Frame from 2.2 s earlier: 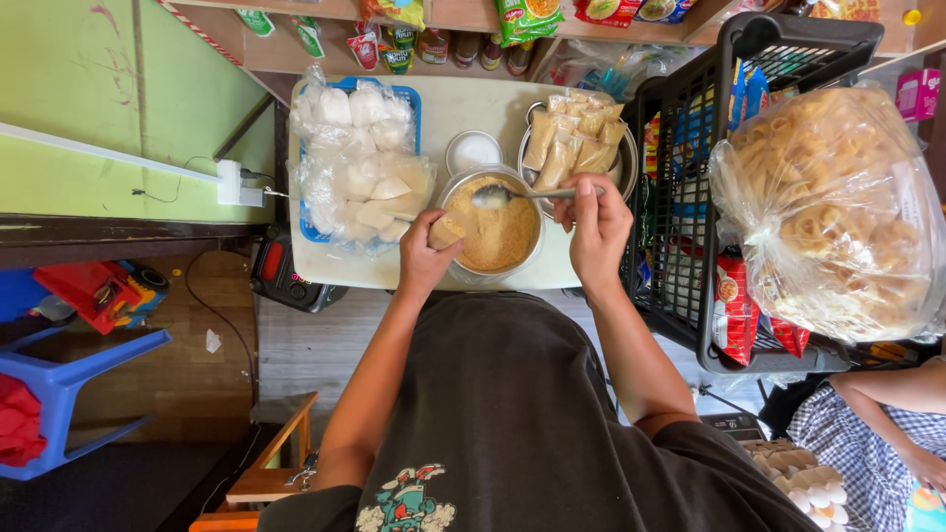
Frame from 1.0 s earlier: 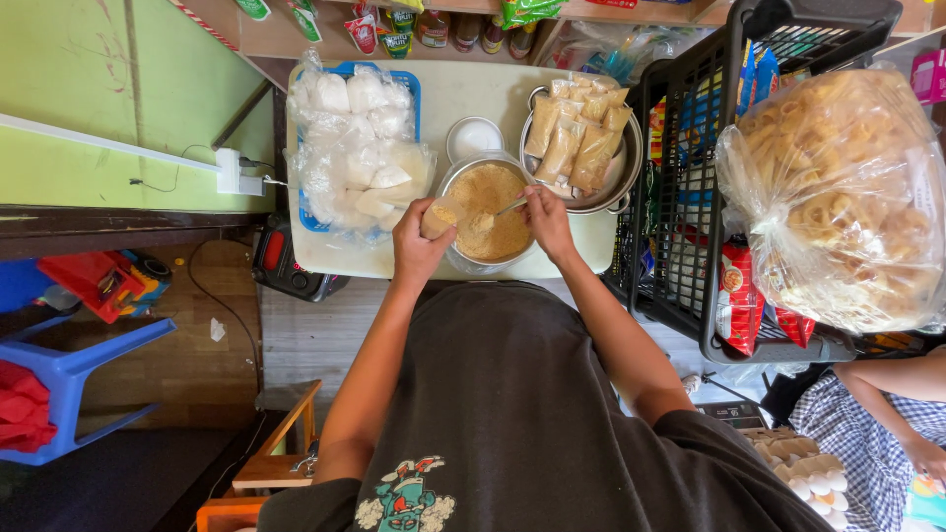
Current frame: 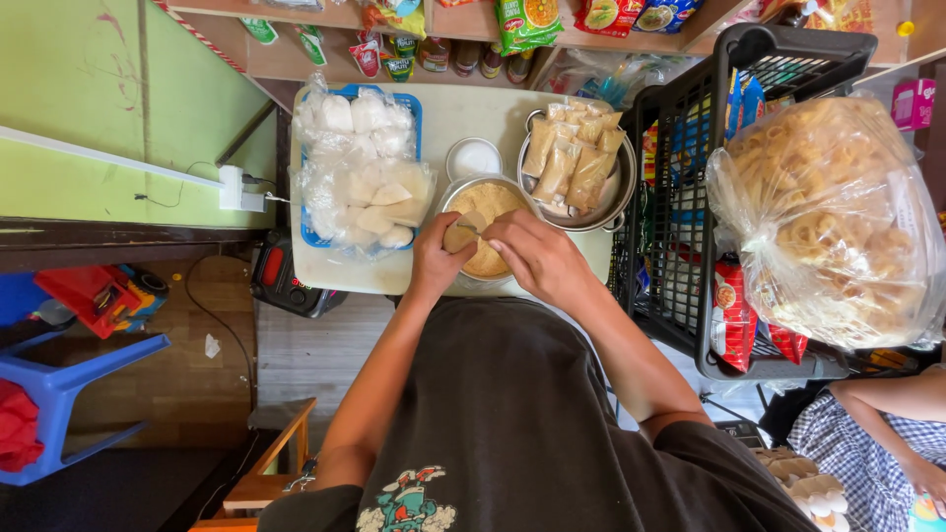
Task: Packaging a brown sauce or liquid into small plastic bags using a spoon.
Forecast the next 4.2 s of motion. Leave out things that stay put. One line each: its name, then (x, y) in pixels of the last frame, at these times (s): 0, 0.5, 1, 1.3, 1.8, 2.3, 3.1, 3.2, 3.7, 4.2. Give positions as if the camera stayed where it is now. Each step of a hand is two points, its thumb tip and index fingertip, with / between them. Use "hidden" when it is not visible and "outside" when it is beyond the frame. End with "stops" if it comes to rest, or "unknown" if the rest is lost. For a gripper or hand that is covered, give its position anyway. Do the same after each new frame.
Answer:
metal spoon: (479, 232) (540, 198) (515, 228) (523, 221) (539, 209) stops
small plastic bag of brown filling: (461, 233) (459, 227) (454, 224) (455, 220) (463, 222) (466, 220) (469, 211) (477, 208) (481, 214) (481, 216)
left hand: (473, 241)/(460, 217) (473, 235)/(459, 213) (472, 227)/(457, 206) (474, 221)/(459, 206) (466, 206)/(470, 205) (455, 203)/(486, 178) (478, 212)/(489, 199) (482, 216)/(489, 197) (474, 206)/(475, 205) (470, 203)/(469, 194)
right hand: (492, 243)/(488, 232) (592, 195)/(578, 197) (521, 226)/(525, 209) (507, 215)/(512, 196) (470, 260)/(458, 216) (472, 252)/(461, 221) (483, 220)/(482, 213) (490, 210)/(488, 207) (497, 209)/(491, 206) (500, 209)/(494, 205)

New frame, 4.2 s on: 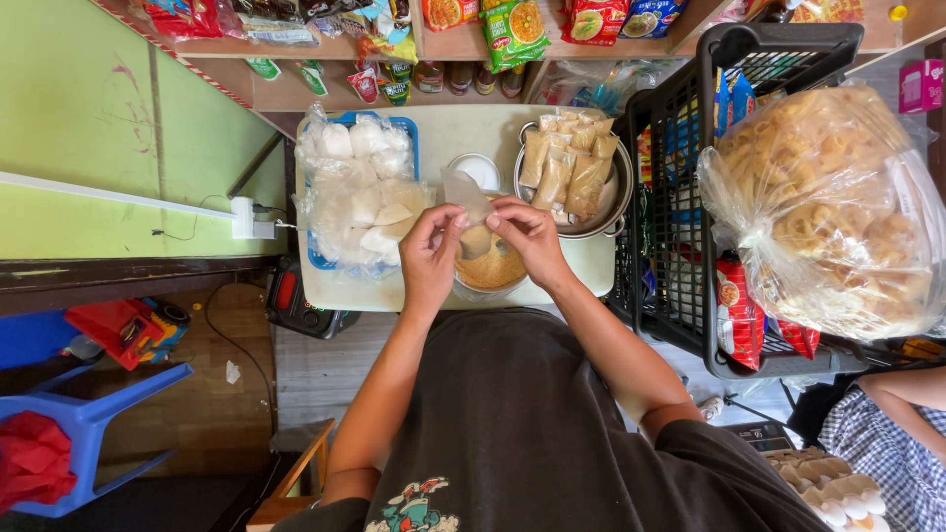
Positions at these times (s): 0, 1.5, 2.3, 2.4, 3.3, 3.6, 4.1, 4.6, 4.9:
small plastic bag of brown filling: (473, 231) (484, 232) (466, 218) (467, 217) (471, 223) (480, 227) (504, 241) (534, 231) (568, 160)
left hand: (461, 218)/(459, 210) (499, 252)/(483, 218) (465, 221)/(464, 209) (465, 221)/(468, 210) (467, 226)/(457, 217) (460, 236)/(458, 215) (490, 242)/(492, 233) (509, 232)/(506, 218) (471, 228)/(467, 222)
right hand: (492, 222)/(486, 219) (500, 220)/(497, 213) (479, 259)/(488, 240) (482, 256)/(489, 242) (497, 236)/(486, 225) (506, 230)/(500, 217) (524, 252)/(525, 236) (549, 253)/(541, 245) (564, 180)/(565, 173)

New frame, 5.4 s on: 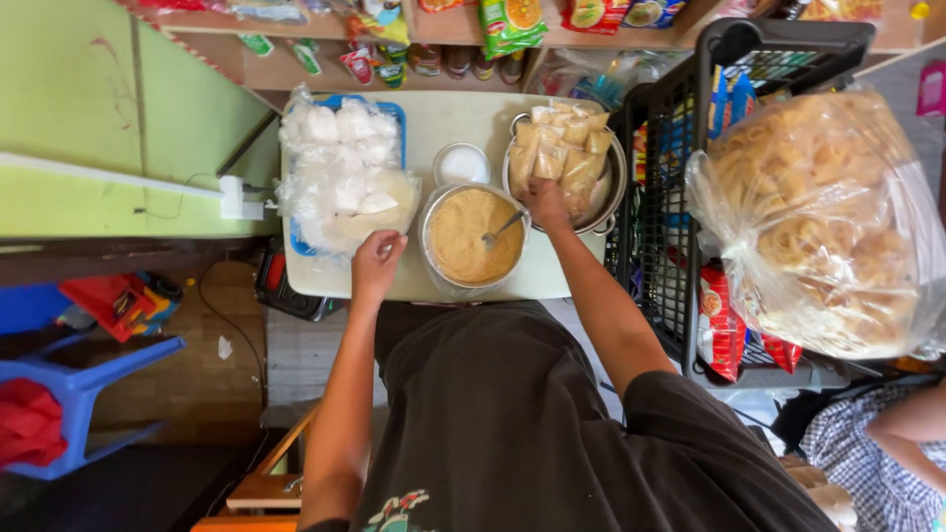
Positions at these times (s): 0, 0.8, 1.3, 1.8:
small plastic bag of brown filling: (548, 160) (535, 178) stops
small empty clear plastic bag: hidden hidden (379, 257) (427, 238)
left hand: (404, 240)/(398, 232) (372, 236)/(372, 232) (375, 246)/(362, 249) (401, 233)/(394, 240)
right hand: (519, 192)/(523, 187) (483, 218)/(478, 209) (469, 235)/(465, 223) (453, 241)/(445, 235)

